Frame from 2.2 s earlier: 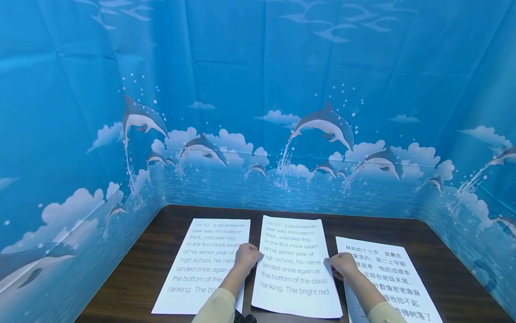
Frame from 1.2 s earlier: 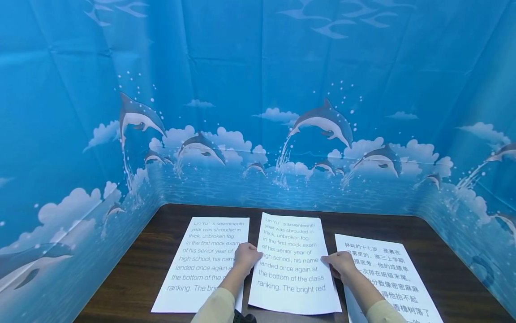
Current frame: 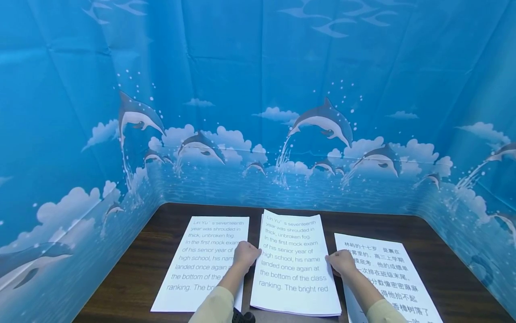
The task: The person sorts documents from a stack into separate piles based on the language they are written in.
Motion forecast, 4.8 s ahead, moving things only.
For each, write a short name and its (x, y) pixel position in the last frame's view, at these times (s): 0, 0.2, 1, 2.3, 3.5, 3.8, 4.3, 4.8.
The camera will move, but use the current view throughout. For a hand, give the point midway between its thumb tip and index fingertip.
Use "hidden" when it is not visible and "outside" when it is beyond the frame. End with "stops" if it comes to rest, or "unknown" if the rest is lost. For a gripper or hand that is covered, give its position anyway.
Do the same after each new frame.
white sheet with English text: (293, 259) (294, 259) (292, 262) (292, 261) (280, 256) (272, 254) (258, 253) (242, 255)
left hand: (253, 253) (253, 252) (253, 250) (252, 253) (237, 249) (229, 249) (214, 248) (198, 252)
right hand: (323, 261) (322, 261) (324, 260) (322, 261) (309, 250) (301, 249) (286, 246) (272, 245)

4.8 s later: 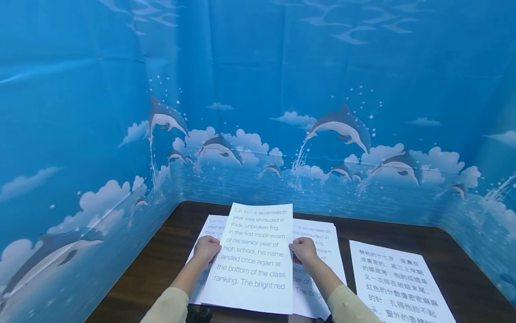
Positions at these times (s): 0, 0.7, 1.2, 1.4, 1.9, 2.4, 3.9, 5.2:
white sheet with English text: (256, 254) (246, 254) (237, 255) (233, 255) (230, 257) (227, 260) stops
left hand: (214, 247) (204, 247) (195, 248) (192, 248) (187, 251) (184, 256) (182, 256) unknown
right hand: (285, 246) (274, 247) (266, 247) (263, 248) (259, 251) unknown

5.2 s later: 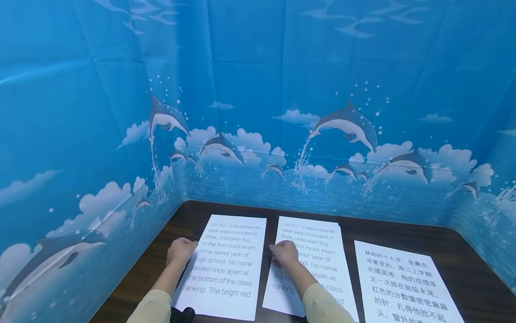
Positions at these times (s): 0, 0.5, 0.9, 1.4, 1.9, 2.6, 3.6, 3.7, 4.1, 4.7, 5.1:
right hand: (267, 248) (285, 246) (294, 247) (304, 244) (321, 245) (343, 248) (346, 255) stops

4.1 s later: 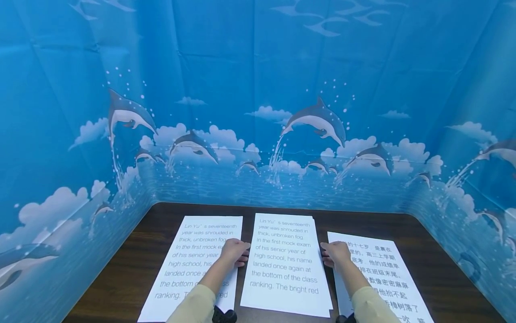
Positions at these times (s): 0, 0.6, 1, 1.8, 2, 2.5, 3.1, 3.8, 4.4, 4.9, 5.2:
white sheet with English text: (285, 260) (286, 261) (286, 262) (286, 262) (286, 262) (286, 260) (285, 255) (278, 251) (266, 250) (257, 250) (250, 251)
left hand: (241, 247) (243, 247) (246, 252) (247, 255) (247, 254) (244, 252) (240, 249) (234, 246) (223, 246) (213, 247) (205, 249)
right hand: (320, 247) (320, 247) (319, 247) (316, 251) (317, 251) (315, 250) (314, 245) (307, 241) (296, 241) (289, 241) (281, 243)

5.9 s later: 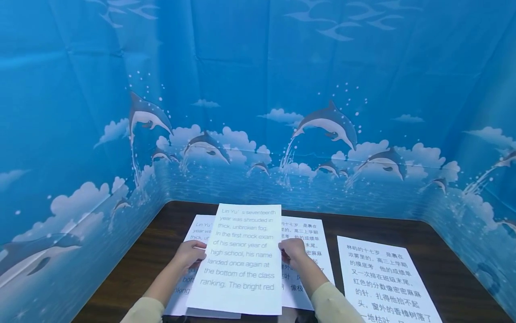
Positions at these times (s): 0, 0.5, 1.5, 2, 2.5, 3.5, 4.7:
white sheet with English text: (244, 255) (233, 258) (220, 263) (215, 266) stops
left hand: (199, 252) (189, 254) (175, 257) (170, 260) (168, 262) (166, 260) (171, 252)
right hand: (275, 246) (265, 248) (252, 255) (248, 257) (246, 258) (242, 258) (251, 252)

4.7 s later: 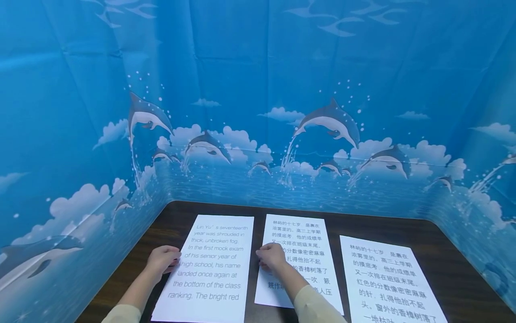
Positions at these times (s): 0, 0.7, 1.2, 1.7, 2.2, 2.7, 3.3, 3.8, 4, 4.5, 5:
left hand: (173, 252) (190, 250) (207, 247) (218, 244) (229, 242) (242, 243) (252, 247) (255, 250) stops
right hand: (253, 252) (267, 245) (287, 241) (301, 240) (316, 241) (326, 244) (334, 250) (334, 253) stops

